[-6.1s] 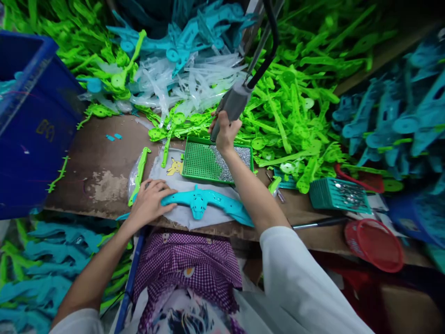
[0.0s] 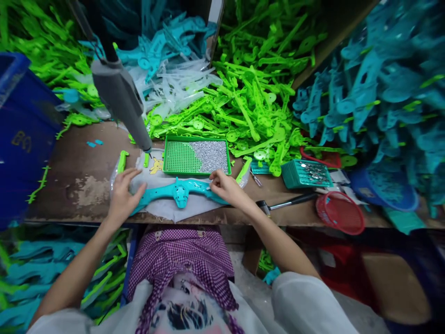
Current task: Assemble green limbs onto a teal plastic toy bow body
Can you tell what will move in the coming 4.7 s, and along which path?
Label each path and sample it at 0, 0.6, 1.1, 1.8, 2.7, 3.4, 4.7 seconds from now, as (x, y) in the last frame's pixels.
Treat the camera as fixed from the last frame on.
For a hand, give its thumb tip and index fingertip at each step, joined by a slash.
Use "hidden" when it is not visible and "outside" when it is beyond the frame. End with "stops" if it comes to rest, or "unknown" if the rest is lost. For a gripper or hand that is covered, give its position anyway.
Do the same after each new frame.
teal toy bow with green limbs: (181, 190) (182, 190) (175, 196) (170, 200) (171, 202) (166, 192) (166, 199)
small mallet with black handle: (286, 203) (286, 203) (286, 203) (286, 203) (286, 203) (286, 203) (297, 227)
left hand: (148, 184)/(144, 172) (150, 196)/(150, 189) (143, 204)/(141, 196) (136, 199)/(134, 193) (136, 189)/(131, 189) (140, 199)/(151, 185) (159, 205)/(167, 188)
right hand: (213, 184)/(212, 180) (206, 185)/(200, 183) (260, 199)/(265, 194) (256, 190)/(258, 198) (324, 202)/(297, 185) (249, 216)/(251, 205) (299, 227)/(294, 220)

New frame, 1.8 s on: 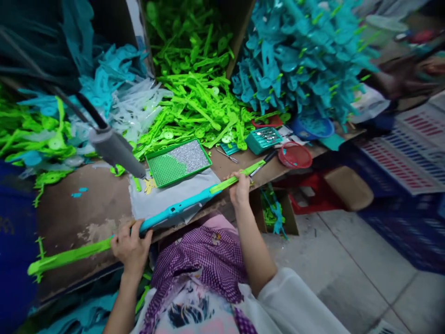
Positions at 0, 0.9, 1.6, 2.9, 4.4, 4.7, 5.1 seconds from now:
teal toy bow with green limbs: (175, 211) (195, 209) (171, 206) (176, 211) (193, 209) stops
small mallet with black handle: (261, 165) (261, 165) (261, 165) (276, 182) (255, 186) (246, 186) (258, 189)
left hand: (145, 225)/(140, 221) (142, 216)/(138, 219) (149, 223)/(152, 206) (167, 220)/(167, 202) (188, 224)/(195, 202) stops
right hand: (235, 170)/(239, 175) (271, 162)/(254, 157) (239, 191)/(237, 183) (275, 182)/(270, 178) (258, 187)/(251, 188) (249, 186)/(246, 187) (260, 187)/(256, 189)

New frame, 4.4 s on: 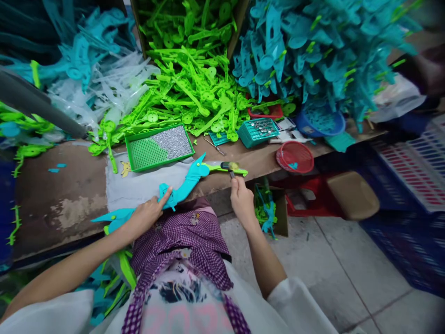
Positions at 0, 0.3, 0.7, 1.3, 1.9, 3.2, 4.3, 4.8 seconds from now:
teal toy bow with green limbs: (164, 197) (165, 194) (165, 196) (167, 181) (166, 184) (142, 182) (155, 174) (150, 171)
small mallet with black handle: (234, 181) (225, 181) (238, 185) (217, 180) (144, 201) (213, 189) (220, 173) (220, 173)
left hand: (159, 211)/(170, 191) (158, 209)/(170, 190) (158, 210)/(169, 190) (160, 198)/(157, 177) (118, 237)/(126, 239) (49, 228)/(60, 214) (12, 228)/(30, 218) outside/(16, 208)
right hand: (234, 182)/(229, 182) (226, 180)/(225, 181) (238, 182)/(236, 184) (216, 184)/(214, 185) (136, 205)/(144, 203) (205, 194)/(205, 190) (122, 216)/(126, 213) (112, 214)/(118, 204)

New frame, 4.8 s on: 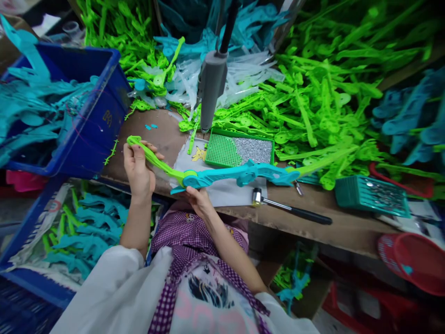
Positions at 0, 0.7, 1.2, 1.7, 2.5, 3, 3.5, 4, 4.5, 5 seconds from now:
teal toy bow with green limbs: (248, 173) (255, 168) (261, 165) (250, 169) (250, 182) (231, 175) (222, 194) (231, 166) (232, 168) (220, 176)
left hand: (136, 143)/(143, 145) (163, 145)/(163, 138) (171, 171)/(174, 156) (165, 166)/(170, 161) (150, 167)/(150, 160) (212, 156)/(212, 161) (196, 186)/(202, 175) (279, 219)/(272, 203) (294, 214)/(287, 196) (251, 221)/(256, 215)
right hand: (186, 187)/(188, 180) (197, 184)/(194, 183) (200, 181)/(195, 179) (262, 177)/(246, 177) (268, 178)/(259, 189) (234, 206)/(237, 201) (397, 251)/(358, 249) (422, 215)/(385, 223) outside/(408, 211) (380, 222)/(364, 218)

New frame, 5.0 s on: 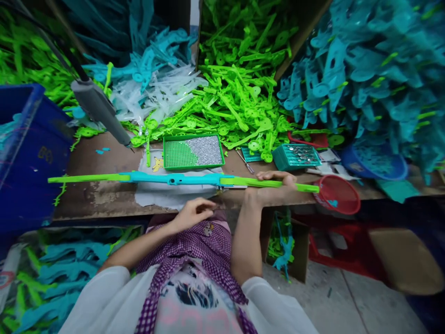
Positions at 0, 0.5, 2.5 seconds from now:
teal toy bow with green limbs: (175, 180) (174, 179) (182, 170)
left hand: (211, 210)/(214, 203) (172, 192)/(170, 173) unknown
right hand: (286, 177)/(277, 178) (288, 179)/(278, 179) (225, 165)/(222, 159)

